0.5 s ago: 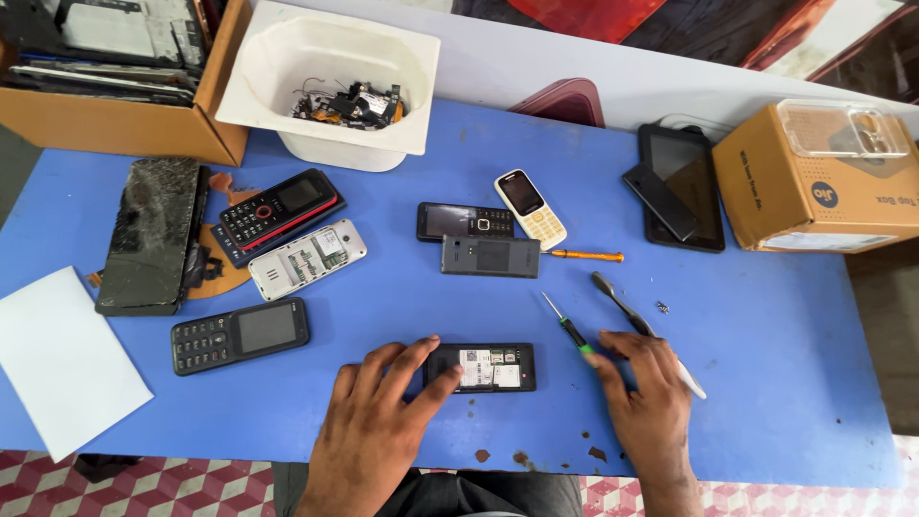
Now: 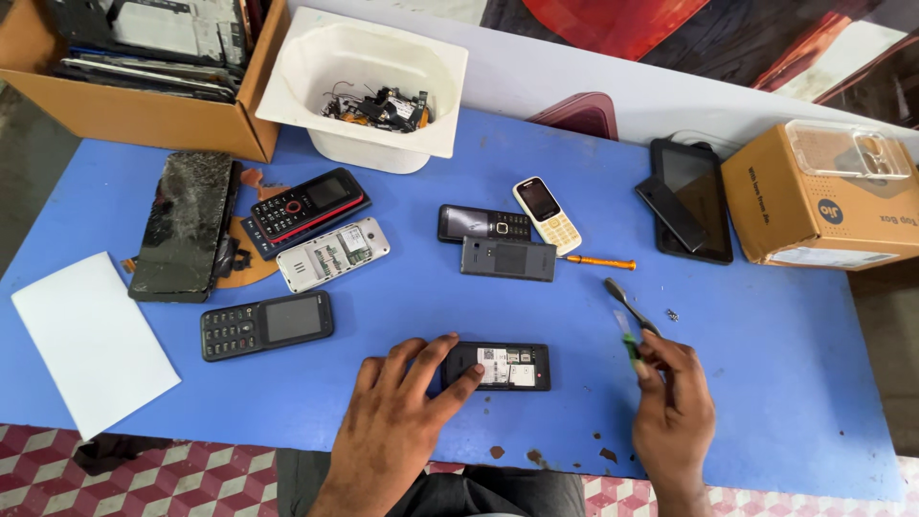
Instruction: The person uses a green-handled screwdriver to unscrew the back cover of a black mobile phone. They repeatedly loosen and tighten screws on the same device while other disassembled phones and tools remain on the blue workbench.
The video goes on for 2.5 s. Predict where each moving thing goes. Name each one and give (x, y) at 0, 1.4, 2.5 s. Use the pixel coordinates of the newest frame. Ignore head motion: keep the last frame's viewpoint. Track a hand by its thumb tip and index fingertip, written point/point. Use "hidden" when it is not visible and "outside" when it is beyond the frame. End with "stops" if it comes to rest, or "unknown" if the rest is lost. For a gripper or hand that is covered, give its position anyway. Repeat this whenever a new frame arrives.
green-handled screwdriver: (629, 342) (509, 374) (510, 376)
left hand: (442, 406)/(472, 368) (452, 399)/(443, 336) (452, 398)/(445, 337)
right hand: (642, 362)/(647, 334) (503, 374)/(519, 349) (499, 376)/(518, 349)

